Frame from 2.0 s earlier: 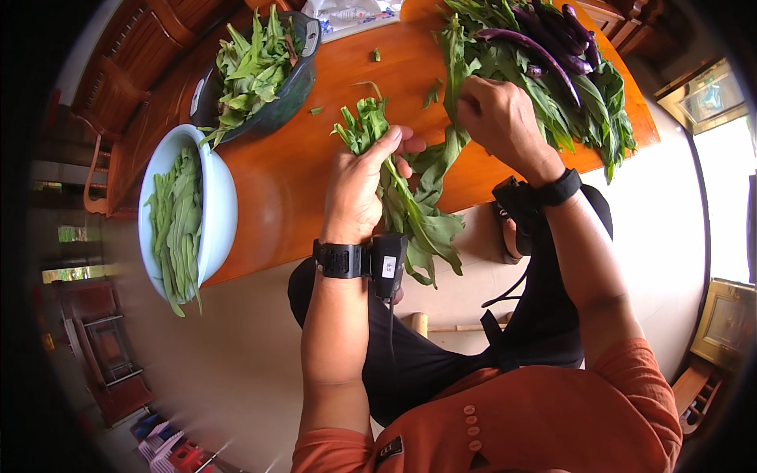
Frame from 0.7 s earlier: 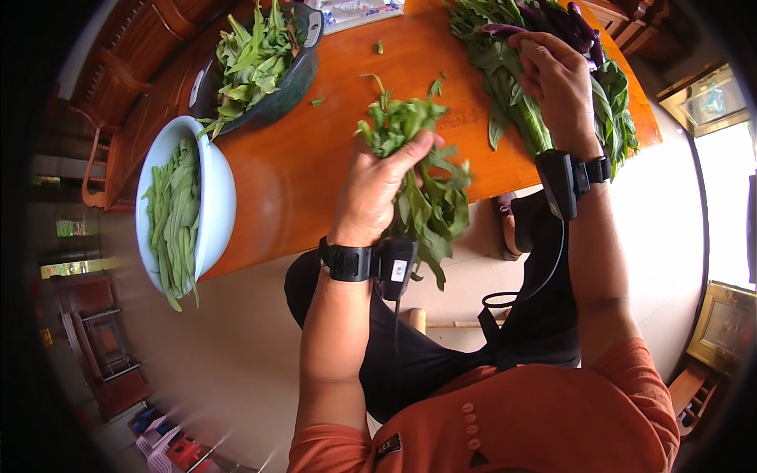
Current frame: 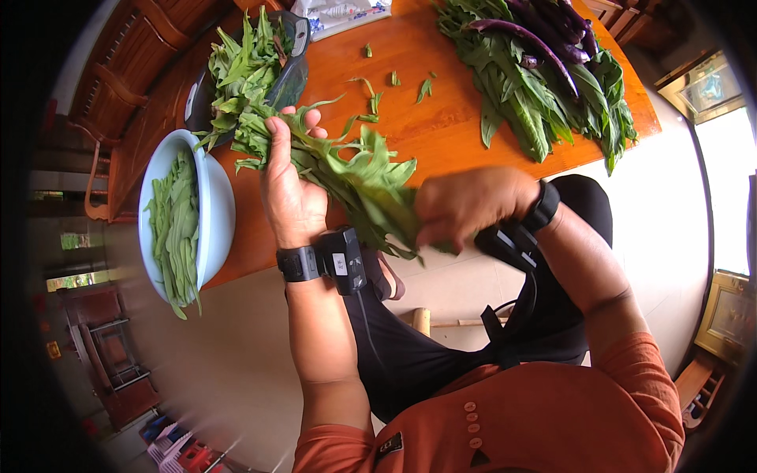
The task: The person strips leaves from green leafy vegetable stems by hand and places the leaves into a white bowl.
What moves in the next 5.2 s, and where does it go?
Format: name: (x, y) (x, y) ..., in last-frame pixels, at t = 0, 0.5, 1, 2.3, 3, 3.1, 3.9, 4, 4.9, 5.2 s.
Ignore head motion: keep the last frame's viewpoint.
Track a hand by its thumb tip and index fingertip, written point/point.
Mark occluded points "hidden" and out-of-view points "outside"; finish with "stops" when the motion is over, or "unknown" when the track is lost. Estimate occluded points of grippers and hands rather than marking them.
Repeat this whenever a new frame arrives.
large bunch of green leaves: (331, 171) (357, 177) (375, 185) (382, 180) (377, 178) (379, 180) (383, 177) (384, 174) (165, 240) (191, 221)
long curved purple eggplant: (538, 44) (538, 44) (538, 44) (502, 45) (504, 31) (509, 33) stops
left hand: (271, 124)/(289, 113) (312, 114)/(331, 123) (365, 126)/(363, 127) (374, 124)/(380, 131) (368, 122)/(378, 133) (365, 119)/(380, 132) (353, 119)/(363, 127) (356, 123)/(363, 123) (152, 191)/(153, 186) (186, 179)/(178, 182)
right hand: (423, 247)/(436, 235) (453, 118)/(459, 119) (481, 88)/(500, 69) (479, 69)/(480, 64) (485, 44)/(496, 48) (502, 24)/(506, 29) (455, 40)/(459, 49) (456, 39)/(459, 48) (464, 47)/(470, 49) (464, 54)/(471, 57)

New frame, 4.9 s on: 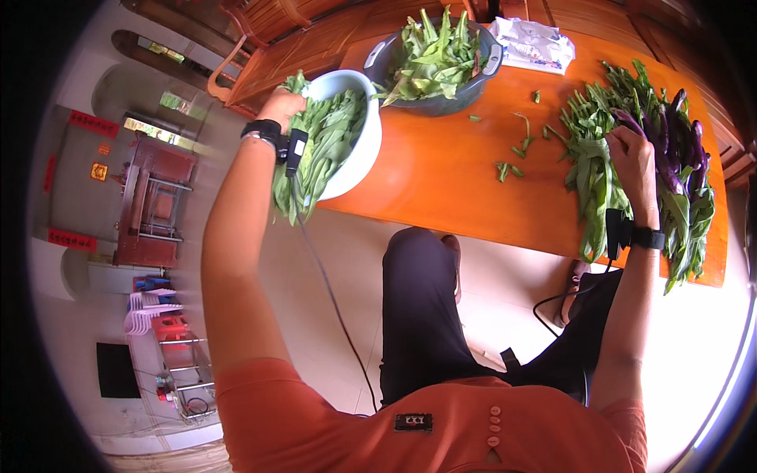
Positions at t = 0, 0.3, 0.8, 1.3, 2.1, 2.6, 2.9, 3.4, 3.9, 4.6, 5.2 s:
large bunch of green leaves: (298, 148) (323, 146) (326, 142) (335, 143) stops
small green leafy stalk: hidden hidden hidden hidden hidden hidden (575, 137) (596, 125) (539, 159) (537, 172) (515, 162)
left hand: (305, 104)/(307, 100) (336, 110)/(324, 109) (330, 144)/(322, 133) (342, 118)/(337, 104) (547, 203)/(554, 216) (494, 119)/(498, 123) (532, 138)/(533, 144) (537, 143)/(538, 151) (544, 148)/(544, 140) (544, 156)/(547, 155) (500, 124)/(499, 120)
right hand: (610, 135)/(614, 138) (608, 141)/(612, 146) (604, 141)/(605, 146) (594, 139)/(594, 144) (580, 142)/(582, 144) (579, 148)/(583, 151) (573, 144)/(577, 142) (633, 100)/(628, 90) (563, 136)/(557, 140) (569, 141)/(573, 132) (589, 137)/(587, 128)

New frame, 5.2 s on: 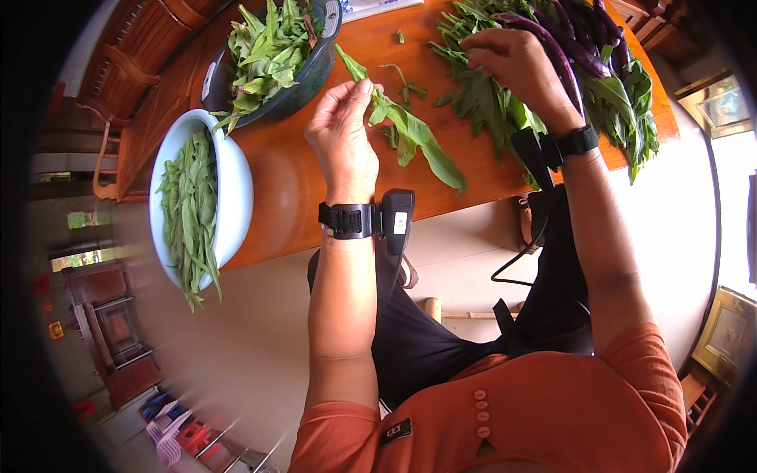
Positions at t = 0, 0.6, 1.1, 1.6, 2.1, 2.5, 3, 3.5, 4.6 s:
small green leafy stalk: (400, 121) (411, 94) (385, 75) stops
small bunch of long green leaves: hidden hidden hidden hidden (485, 66) (529, 55) (397, 105) (409, 96) (403, 122)
left hand: (363, 86)/(362, 82) (357, 82)/(349, 71) (366, 85)/(362, 76) (432, 100)/(429, 96) (439, 101)/(440, 103) (426, 97)/(433, 96) (373, 79)/(380, 77) (316, 89)/(328, 76) (328, 81)/(361, 80)
right hand: (477, 55)/(470, 45) (456, 86)/(457, 82) (455, 103)/(451, 103) (466, 73)/(469, 73) (479, 38)/(480, 32) outside (413, 120)/(411, 95) (489, 100)/(477, 97) (437, 104)/(438, 109)

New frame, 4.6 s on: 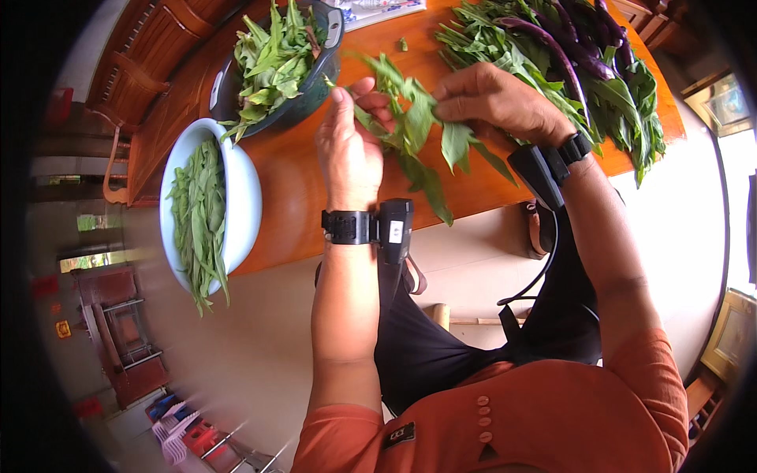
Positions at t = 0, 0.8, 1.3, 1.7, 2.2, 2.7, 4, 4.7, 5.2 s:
small bunch of long green leaves: (408, 130) (417, 160) (410, 160) (401, 166) (391, 164) (398, 165) (373, 168) (390, 163) (412, 167)
stalk with yellow-spotted leaf: hidden hidden hidden hidden hidden (505, 99) (440, 158) stops
left hand: (333, 90)/(367, 88) (400, 93)/(428, 98) (421, 106)/(433, 121) (396, 97)/(412, 112) (377, 91)/(395, 101) (406, 104)/(413, 112) (353, 104)/(369, 103) (390, 96)/(403, 101) (411, 110)/(418, 107)
right hand: (441, 111)/(442, 116) (439, 92)/(408, 77) (439, 120)/(434, 106) (428, 85)/(434, 94) (491, 39)/(490, 33) (494, 92)/(497, 93) (447, 105)/(445, 101) (472, 80)/(471, 81) (454, 72)/(433, 59)

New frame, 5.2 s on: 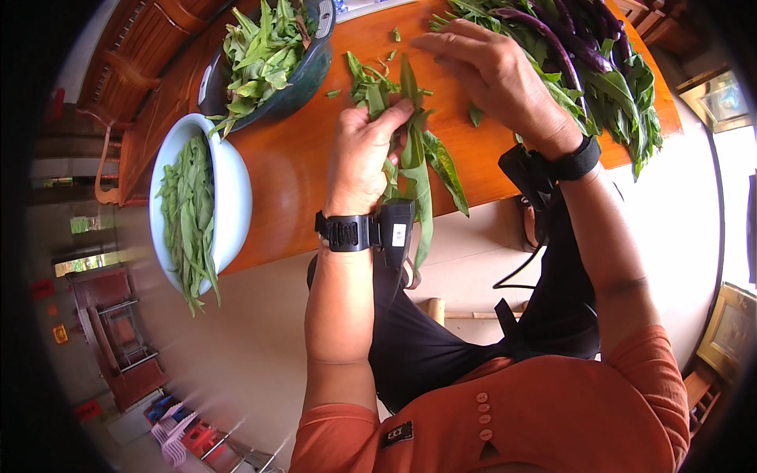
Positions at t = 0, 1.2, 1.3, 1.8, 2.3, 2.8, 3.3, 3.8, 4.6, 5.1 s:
small bunch of long green leaves: (405, 160) (403, 155) (399, 155) (399, 167) (403, 165) (427, 169) (416, 166) (407, 172) (399, 165) (407, 167)
left hand: (403, 101)/(410, 98) (397, 103)/(413, 108) (391, 101)/(410, 106) (402, 95)/(411, 103) (399, 93)/(405, 91) (439, 122)/(452, 121) (424, 109)/(439, 111) (426, 108)/(431, 112) (384, 89)/(397, 100) (402, 91)/(412, 105)
right hand: (447, 62)/(426, 48) (508, 38)/(519, 38) (512, 51)/(524, 50) (504, 29)/(496, 30) (446, 119)/(444, 116) (462, 56)/(441, 33) (467, 83)/(455, 67) (451, 105)/(446, 98) (405, 113)/(415, 99) (421, 94)/(421, 93)

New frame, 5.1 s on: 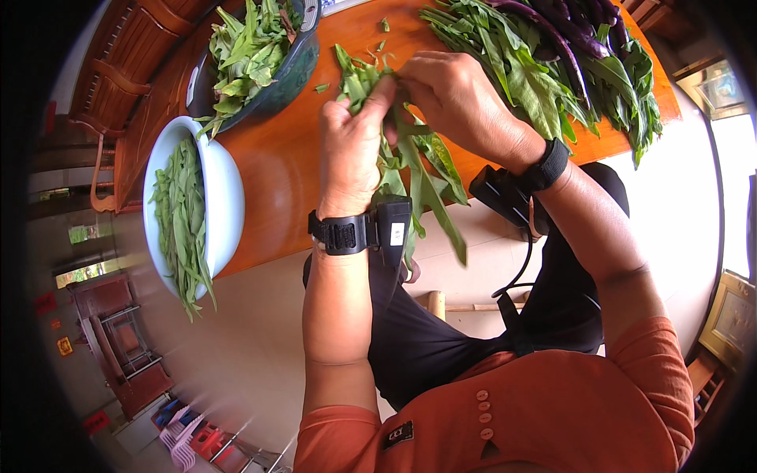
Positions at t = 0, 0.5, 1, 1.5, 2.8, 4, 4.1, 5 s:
small bunch of long green leaves: (400, 160) (419, 167) (399, 167) (395, 163) (397, 164) (403, 153) stops
left hand: (393, 81)/(403, 95) (391, 83)/(401, 100) (380, 78)/(390, 85) (395, 87)/(405, 94) (403, 93)/(404, 106) (404, 93)/(404, 90) (403, 91)/(404, 85) (382, 80)/(385, 81)
right hand: (412, 83)/(413, 83) (442, 120)/(445, 117) (430, 64)/(402, 41) (407, 99)/(414, 80) (495, 45)/(501, 44) (446, 62)/(416, 51) (452, 68)/(424, 57) (411, 81)/(422, 83)

